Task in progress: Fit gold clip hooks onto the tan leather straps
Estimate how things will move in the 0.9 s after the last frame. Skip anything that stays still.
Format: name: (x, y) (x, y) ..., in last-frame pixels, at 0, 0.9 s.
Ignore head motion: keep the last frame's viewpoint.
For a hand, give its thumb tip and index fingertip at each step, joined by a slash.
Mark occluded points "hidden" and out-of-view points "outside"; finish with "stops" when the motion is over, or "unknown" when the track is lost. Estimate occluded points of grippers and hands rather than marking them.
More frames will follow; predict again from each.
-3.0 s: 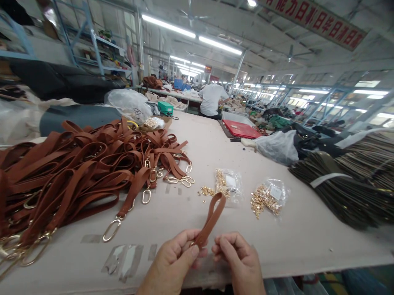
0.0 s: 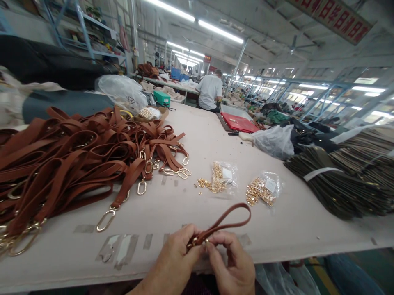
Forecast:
left hand: (206, 242)/(205, 251) (208, 244)/(215, 252)

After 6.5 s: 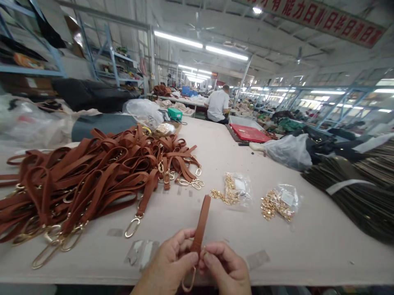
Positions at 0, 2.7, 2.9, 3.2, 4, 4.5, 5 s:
tan leather strap with gold hook: (199, 234) hidden hidden hidden (213, 227) (215, 228) (220, 225)
small gold rivet cap: hidden hidden hidden (261, 216) (241, 232) (233, 243) hidden
right hand: (208, 253)/(205, 254) (277, 217)/(263, 202) (274, 220)/(258, 208) (275, 229)/(260, 217) (249, 235)/(240, 235) (237, 246)/(233, 247) (217, 253)/(206, 247)

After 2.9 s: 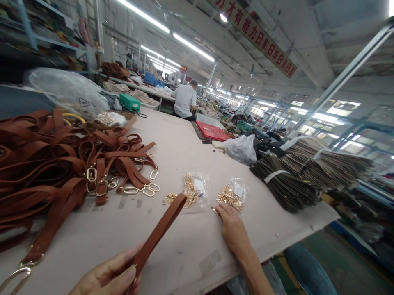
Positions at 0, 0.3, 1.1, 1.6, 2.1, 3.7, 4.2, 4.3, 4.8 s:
tan leather strap with gold hook: hidden hidden (158, 251) (160, 252) (167, 246) outside hidden hidden hidden
tan leather strap with gold hook: (52, 221) (52, 221) (52, 221) (52, 221) (52, 221) hidden hidden hidden (38, 229)
small gold rivet cap: hidden (216, 217) (194, 241) (182, 263) hidden hidden hidden hidden hidden
right hand: (227, 217)/(214, 208) (227, 228)/(215, 218) (202, 243)/(193, 244) (186, 265)/(181, 269) (158, 289)/(144, 285) (307, 293)/(293, 284) unknown

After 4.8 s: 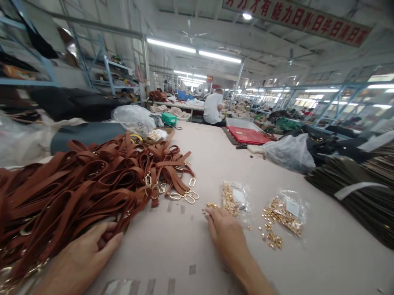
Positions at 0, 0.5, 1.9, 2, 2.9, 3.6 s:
tan leather strap with gold hook: (123, 220) (125, 233) (197, 251) (198, 254) (219, 248) (208, 237)
left hand: (122, 233)/(118, 231) (122, 248)/(131, 258) (190, 285)/(202, 267) (191, 290)/(204, 272) unknown
right hand: (211, 218)/(206, 214) (209, 218)/(210, 224) (199, 286)/(198, 293) (201, 287)/outside (216, 275)/(217, 278) (255, 227)/(252, 233)

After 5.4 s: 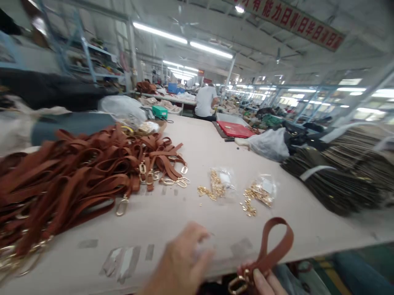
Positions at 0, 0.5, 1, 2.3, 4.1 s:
tan leather strap with gold hook: (129, 185) (130, 194) (131, 201) (200, 219) (195, 214)

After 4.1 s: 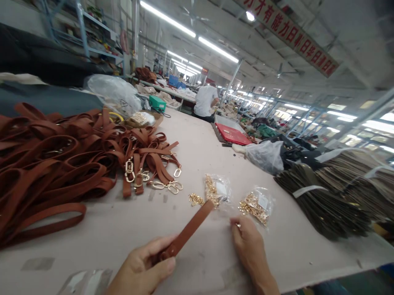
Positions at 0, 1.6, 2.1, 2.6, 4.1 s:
tan leather strap with gold hook: (188, 230) outside outside hidden hidden
tan leather strap with gold hook: (127, 182) (127, 182) (127, 182) (132, 170) (181, 253)
left hand: (180, 261)/(181, 243) outside unknown
right hand: (234, 226)/(231, 226) outside outside unknown

